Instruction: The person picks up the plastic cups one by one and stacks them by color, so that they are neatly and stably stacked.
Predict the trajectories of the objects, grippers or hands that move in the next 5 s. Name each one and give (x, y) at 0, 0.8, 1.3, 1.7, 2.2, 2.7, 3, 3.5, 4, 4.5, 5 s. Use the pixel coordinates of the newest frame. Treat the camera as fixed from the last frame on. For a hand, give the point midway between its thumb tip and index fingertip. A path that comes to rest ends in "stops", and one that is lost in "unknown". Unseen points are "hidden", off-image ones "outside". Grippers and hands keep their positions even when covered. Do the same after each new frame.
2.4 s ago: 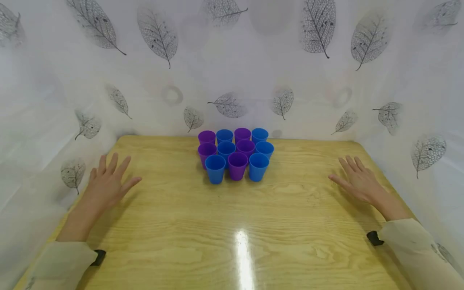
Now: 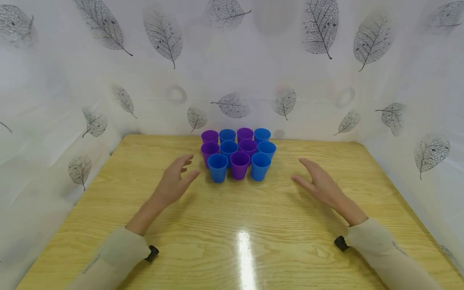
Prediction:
blue plastic cup: (218, 168) (218, 168) (218, 168) (220, 169) (221, 169) (220, 171) (214, 173) (203, 175) (199, 174) stops
blue plastic cup: (260, 167) (260, 167) (260, 166) (260, 166) (259, 167) (261, 168) (265, 169) (276, 165) (280, 161) (270, 149) (240, 146)
left hand: (195, 163) (212, 164) (215, 163) (217, 164) (218, 164) (218, 165) (213, 168) (200, 170) stops
right hand: (297, 168) (273, 168) (265, 167) (261, 167) (259, 167) (260, 167) (265, 166) (276, 163) (281, 157) (269, 147) (237, 142)

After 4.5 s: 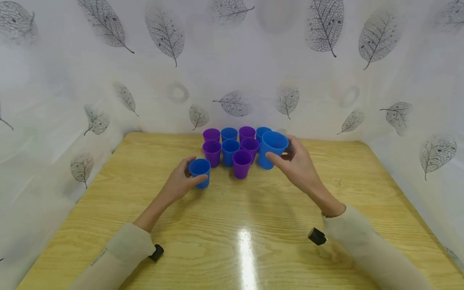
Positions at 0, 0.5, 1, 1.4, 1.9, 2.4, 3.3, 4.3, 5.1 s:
blue plastic cup: (273, 148) (242, 145) (218, 150) (206, 153) (200, 157) (200, 166) (200, 166) hidden hidden
right hand: (271, 146) (240, 141) (217, 145) (203, 148) (198, 154) (202, 155) (239, 143) (294, 145) (286, 149)

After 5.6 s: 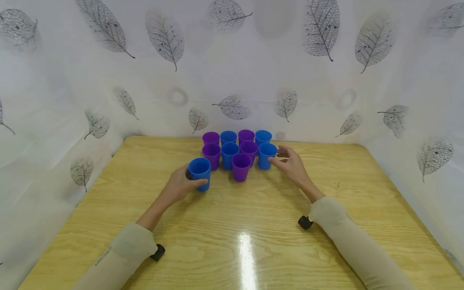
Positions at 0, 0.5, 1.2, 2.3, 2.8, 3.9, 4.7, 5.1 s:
blue plastic cup: (267, 156) (267, 156) (274, 159) (285, 178) (276, 184) (251, 170) (231, 158) (222, 151)
right hand: (274, 152) (266, 150) (273, 153) (282, 172) (273, 179) (248, 166) (228, 151) (218, 142)

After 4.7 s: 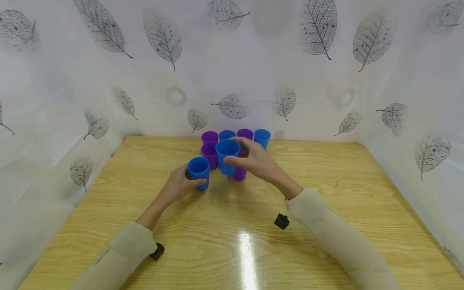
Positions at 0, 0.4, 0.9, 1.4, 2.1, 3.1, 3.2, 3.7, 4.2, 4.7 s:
blue plastic cup: (228, 157) (218, 150) (203, 149) (199, 153) (198, 163) stops
right hand: (226, 150) (216, 142) (200, 143) (198, 146) (218, 142) (268, 139) (270, 139) (273, 138) (272, 139) (265, 137)

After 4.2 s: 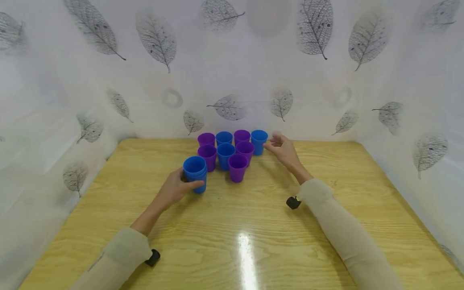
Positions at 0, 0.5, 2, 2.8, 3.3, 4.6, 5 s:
blue plastic cup: (259, 142) (259, 142) (279, 153) (288, 176) (277, 181) (228, 159) (218, 150)
right hand: (269, 140) (262, 138) (278, 147) (287, 171) (275, 177) (227, 152) (216, 142)

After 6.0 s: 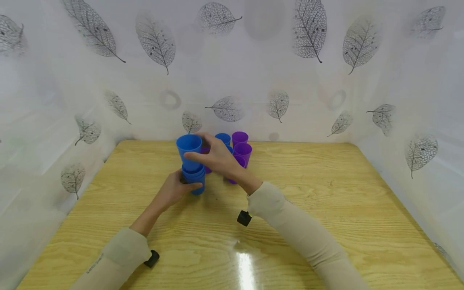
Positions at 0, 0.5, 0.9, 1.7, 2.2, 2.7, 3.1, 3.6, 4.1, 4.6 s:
blue plastic cup: (190, 152) (192, 164) stops
blue plastic cup: (223, 158) (223, 158) (223, 158) (223, 158) (223, 157) (224, 157) (224, 157) (224, 156) (225, 143) (229, 141)
right hand: (188, 145) (199, 147) (217, 142) (226, 146) (226, 154) (223, 151) (223, 153) (223, 150) (224, 137) (227, 132)

